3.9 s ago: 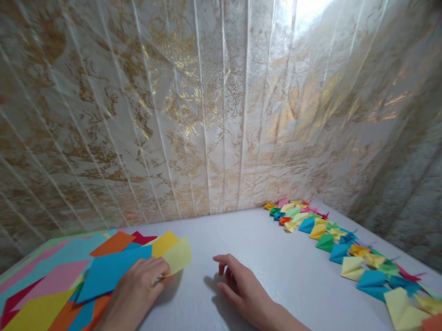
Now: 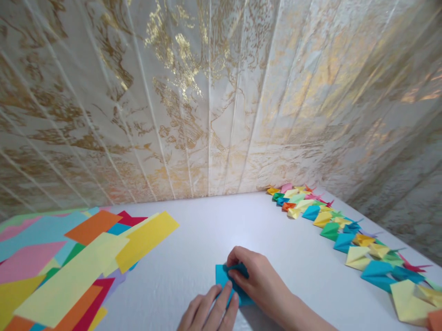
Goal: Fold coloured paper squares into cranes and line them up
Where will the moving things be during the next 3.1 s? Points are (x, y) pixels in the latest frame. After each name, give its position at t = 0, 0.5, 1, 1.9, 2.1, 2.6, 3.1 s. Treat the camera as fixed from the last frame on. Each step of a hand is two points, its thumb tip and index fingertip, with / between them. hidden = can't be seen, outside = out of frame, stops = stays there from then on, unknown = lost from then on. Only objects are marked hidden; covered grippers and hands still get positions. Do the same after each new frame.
right hand: (237, 274)/(228, 271) (237, 272)/(227, 273) (237, 270)/(226, 273) (249, 305)/(228, 275) (269, 304)/(238, 274) outside/(219, 295) (256, 321)/(224, 291)

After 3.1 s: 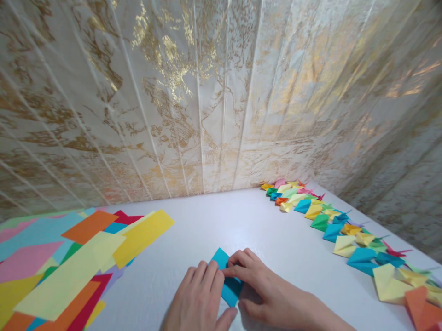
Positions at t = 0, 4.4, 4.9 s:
blue paper sheet: (224, 277) (215, 275) (215, 275)
right hand: (247, 307)/(216, 281) (225, 282)/(230, 284) (224, 281)/(231, 283)

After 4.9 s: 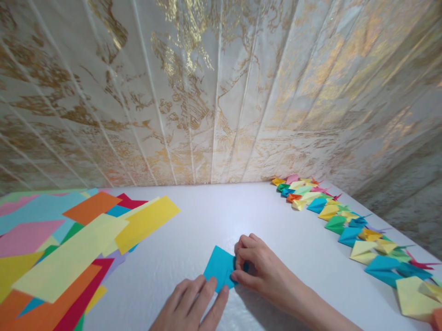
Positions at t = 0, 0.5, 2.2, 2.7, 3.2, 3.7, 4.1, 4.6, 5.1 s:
blue paper sheet: (222, 268) (222, 269) (217, 277) (213, 277) (217, 274) (222, 269) (223, 267) (223, 266) (219, 268)
right hand: (231, 276)/(239, 279) (233, 274)/(239, 279) (240, 280)/(222, 286) (237, 282)/(222, 288) (238, 299)/(230, 303) (236, 297)/(224, 304) (230, 304)/(225, 308) stops

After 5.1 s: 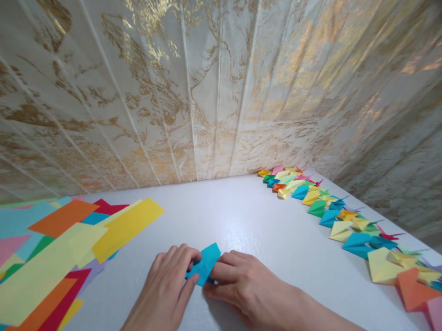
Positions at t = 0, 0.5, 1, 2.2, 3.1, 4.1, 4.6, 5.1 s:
blue paper sheet: (205, 264) (203, 264) (203, 268) (198, 276) (195, 276) (198, 280) (197, 277) (195, 265)
left hand: (197, 273)/(200, 269) (189, 268)/(199, 266) (183, 273)/(203, 278) (193, 296)/(204, 271) (183, 277)/(185, 279) (172, 282)/(184, 266) (171, 294)/(196, 264) (189, 270)/(186, 275)
right hand: (214, 299)/(209, 303) (210, 304)/(198, 294) (231, 273)/(207, 282) (220, 277)/(202, 275) (204, 270)/(202, 272) (215, 267)/(209, 259) (209, 279)/(204, 257) (196, 277)/(199, 260)

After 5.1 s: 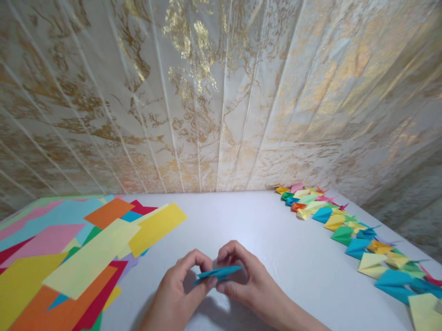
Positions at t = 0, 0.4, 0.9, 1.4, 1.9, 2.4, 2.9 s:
blue paper sheet: (218, 273) (220, 274) (217, 267) stops
left hand: (212, 277)/(209, 282) (203, 289)/(215, 275) (207, 270)/(205, 278) (206, 266)/(203, 274) (206, 268)/(216, 261) (203, 286)/(220, 269) (198, 302)/(212, 285)
right hand: (219, 285)/(222, 269) (233, 269)/(228, 277) (226, 264)/(231, 267) (226, 263)/(232, 266) (227, 262)/(234, 265) (232, 271)/(226, 283) (233, 277)/(224, 279)

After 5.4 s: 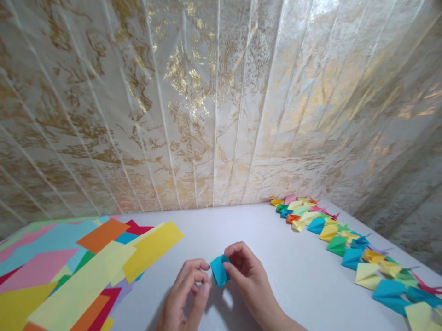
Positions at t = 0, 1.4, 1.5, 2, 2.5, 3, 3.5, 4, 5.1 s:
blue paper sheet: (220, 270) (219, 272) (219, 272) (216, 275) (217, 273) (214, 270) (215, 270) (216, 273) (208, 284)
right hand: (222, 265)/(224, 260) (224, 276)/(222, 269) (224, 276)/(220, 269) (219, 277)/(217, 267) (225, 274)/(221, 280) (217, 279)/(216, 280) (219, 280)/(222, 280) (216, 277)/(215, 283) (211, 278)/(216, 286)

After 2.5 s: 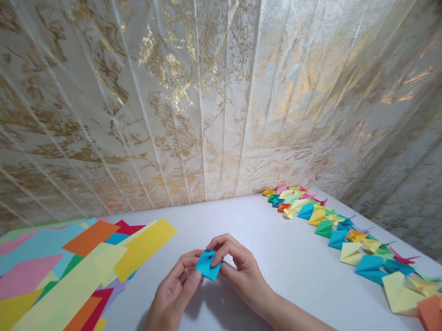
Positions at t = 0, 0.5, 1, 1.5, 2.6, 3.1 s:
blue paper sheet: (209, 266) (205, 262) (207, 263) (208, 265) (200, 277) (207, 268)
left hand: (199, 269)/(205, 260) (208, 273)/(205, 271) (209, 275)/(206, 276) (207, 274)/(205, 279) (200, 269)/(197, 268) (197, 270)/(191, 278)
right hand: (217, 265)/(213, 272) (209, 271)/(208, 272) (211, 272)/(214, 271) (207, 270)/(207, 275) (203, 271)/(209, 278) (211, 260)/(218, 266)

